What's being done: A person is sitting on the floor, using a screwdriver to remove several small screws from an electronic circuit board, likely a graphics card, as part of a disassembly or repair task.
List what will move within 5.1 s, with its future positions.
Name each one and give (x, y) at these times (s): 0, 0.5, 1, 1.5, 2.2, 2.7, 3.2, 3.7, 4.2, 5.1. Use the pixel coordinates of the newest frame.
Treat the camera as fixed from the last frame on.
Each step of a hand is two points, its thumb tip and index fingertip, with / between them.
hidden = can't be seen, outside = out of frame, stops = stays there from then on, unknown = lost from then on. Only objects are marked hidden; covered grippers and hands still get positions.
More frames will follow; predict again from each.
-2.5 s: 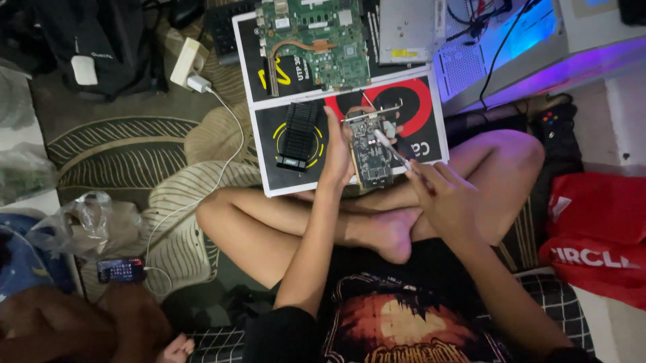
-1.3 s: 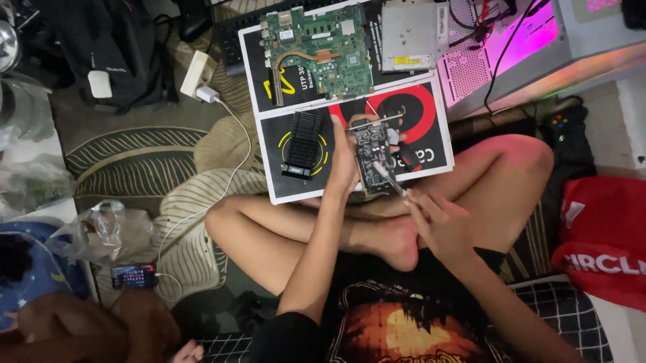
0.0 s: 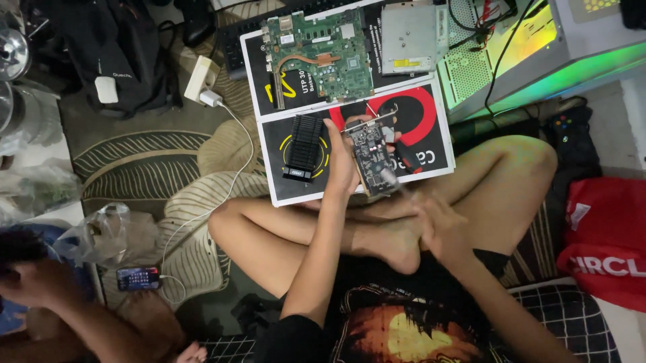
toothbrush: (406, 192) (414, 187) (409, 187) (398, 175) (405, 173) (403, 176) (402, 176) (413, 176) (394, 171) (401, 129)
left hand: (321, 117)/(371, 112) (322, 116)/(371, 110) (323, 116)/(373, 111) (324, 115)/(374, 110) (326, 114)/(378, 110) (329, 116)/(379, 115) (327, 116)/(378, 115) (325, 118)/(378, 116) (326, 116)/(376, 113) (331, 116)/(388, 114)
right hand: (415, 209)/(413, 209) (425, 217)/(419, 208) (418, 215)/(413, 202) (405, 199)/(405, 188) (419, 200)/(414, 192) (434, 185)/(417, 167) (434, 174)/(420, 168) (446, 177)/(438, 168) (426, 170)/(421, 172) (423, 127)/(418, 129)

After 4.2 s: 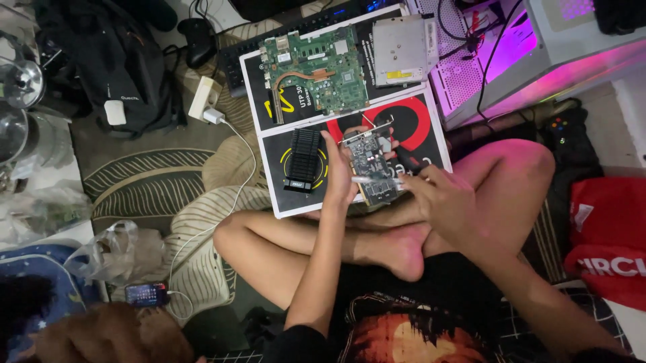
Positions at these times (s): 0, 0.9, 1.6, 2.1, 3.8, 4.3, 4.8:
small black graphics card: (372, 166) (377, 175) (375, 170) (357, 143) (376, 151) stops
toothbrush: (388, 182) (392, 141) (401, 135) (438, 152) (412, 166) (391, 174) (390, 172)
left hand: (320, 131)/(368, 127) (324, 131)/(379, 127) (322, 129)/(379, 124) (367, 152)/(366, 133) (374, 165)/(383, 139) (372, 156)/(381, 137) (371, 156)/(382, 141)
right hand: (418, 180)/(414, 182) (412, 139)/(407, 141) (412, 128)/(410, 133) (450, 177)/(454, 158) (432, 180)/(440, 178) (421, 195)/(413, 181) (411, 200)/(407, 195)

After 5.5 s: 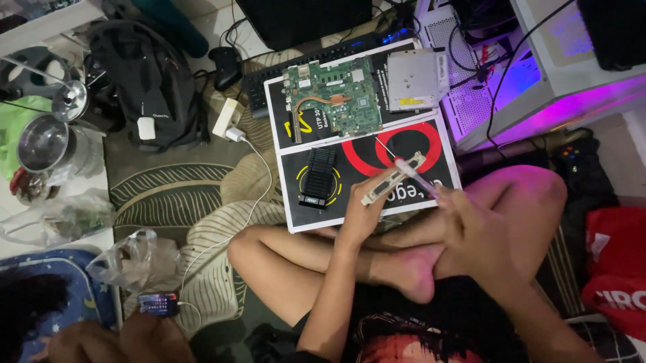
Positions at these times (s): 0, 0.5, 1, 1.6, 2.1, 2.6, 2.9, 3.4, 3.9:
small black graphics card: (394, 179) (391, 182) (393, 179) (394, 177) (394, 177) (392, 178) (384, 172) (375, 174) (393, 188)
toothbrush: (424, 184) (430, 170) (425, 183) (416, 196) (417, 196) (421, 191) (439, 174) (455, 173) (427, 186)
left hand: (392, 191)/(397, 171) (391, 184)/(402, 168) (390, 183)/(399, 168) (392, 189)/(400, 167) (391, 183)/(401, 170) (389, 191)/(397, 167) (389, 182)/(396, 158) (366, 166)/(371, 164) (382, 172)/(411, 159)
right hand: (458, 227)/(440, 205) (445, 192)/(447, 188) (449, 217)/(440, 207) (450, 209)/(439, 209) (436, 227)/(425, 199) (446, 213)/(432, 189) (460, 204)/(455, 184) (461, 200)/(458, 182) (435, 208)/(430, 194)

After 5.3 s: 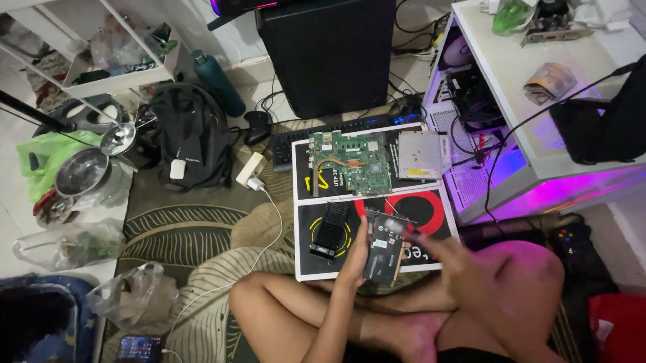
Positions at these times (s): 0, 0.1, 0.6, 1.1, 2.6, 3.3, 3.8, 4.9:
toothbrush: (415, 238) (411, 259) (405, 266) (420, 245) (422, 239) (404, 255) (400, 269) (411, 282)
left hand: (362, 217)/(399, 223) (361, 217)/(398, 222) (367, 217)/(393, 218) (367, 218)/(391, 217) (358, 213)/(391, 229) (362, 211)/(395, 232) (356, 215)/(396, 236) (383, 231)/(382, 226)
right hand: (440, 266)/(421, 239) (433, 274)/(409, 251) (434, 281)/(417, 257) (458, 278)/(436, 257) (442, 274)/(427, 249) (427, 274)/(418, 261) (438, 293)/(412, 267) (445, 304)/(431, 278)

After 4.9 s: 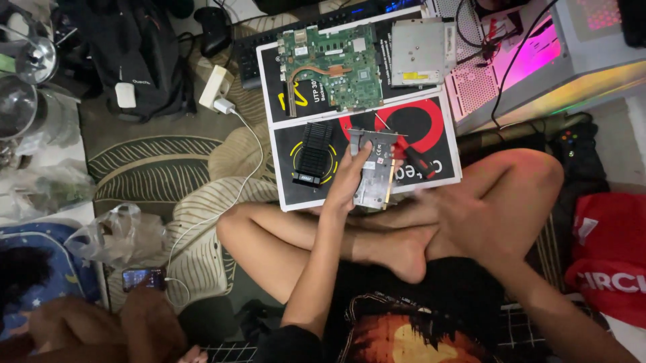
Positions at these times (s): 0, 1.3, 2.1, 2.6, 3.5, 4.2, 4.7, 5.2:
small black graphics card: (374, 169) (376, 166) (373, 167) (373, 167) (380, 173) (396, 180) (382, 158) (385, 169)
toothbrush: (402, 198) (393, 200) (386, 202) (390, 195) (433, 180) (433, 160) (447, 155) (429, 177)
left hand: (369, 144)/(369, 135) (366, 143)/(371, 133) (364, 141)/(371, 133) (362, 144)/(367, 132) (381, 156)/(380, 140) (418, 196)/(398, 148) (396, 163)/(385, 149) (386, 172)/(391, 160)
right hand: (437, 216)/(424, 192) (427, 222)/(408, 192) (427, 214)/(401, 192) (426, 218)/(402, 191) (456, 204)/(446, 184) (458, 188)/(444, 182) (458, 190)/(452, 168) (437, 214)/(434, 191)

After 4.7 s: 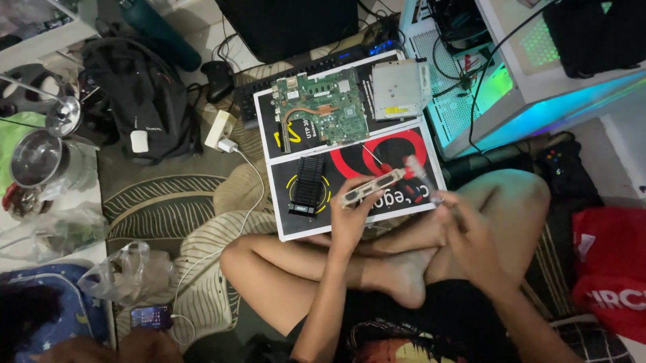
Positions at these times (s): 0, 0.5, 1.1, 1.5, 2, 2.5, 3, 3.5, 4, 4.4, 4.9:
small black graphics card: (371, 189) (375, 199) (378, 200) (379, 200) (378, 199) (376, 198) (377, 197) (378, 198) (380, 206) (382, 202) (383, 200)
toothbrush: (428, 183) (414, 203) (378, 221) (376, 223) (391, 211) (423, 197) (399, 214) (383, 223) (381, 201) (423, 187) (406, 199)
left hand: (384, 192)/(373, 180) (377, 201)/(380, 190) (374, 205)/(380, 191) (371, 208)/(374, 193) (372, 207)/(377, 194) (374, 197)/(380, 191) (378, 199)/(380, 193) (375, 206)/(377, 194) (379, 210)/(387, 197) (375, 206)/(383, 196) (376, 205)/(382, 195)
right hand: (441, 213)/(434, 194) (424, 237)/(420, 216) (398, 248)/(391, 223) (398, 247)/(394, 226) (406, 242)/(400, 220) (432, 234)/(427, 212) (412, 241)/(403, 221) (410, 246)/(401, 224) (420, 200)/(400, 190) (465, 191)/(442, 180) (455, 195)/(432, 188)

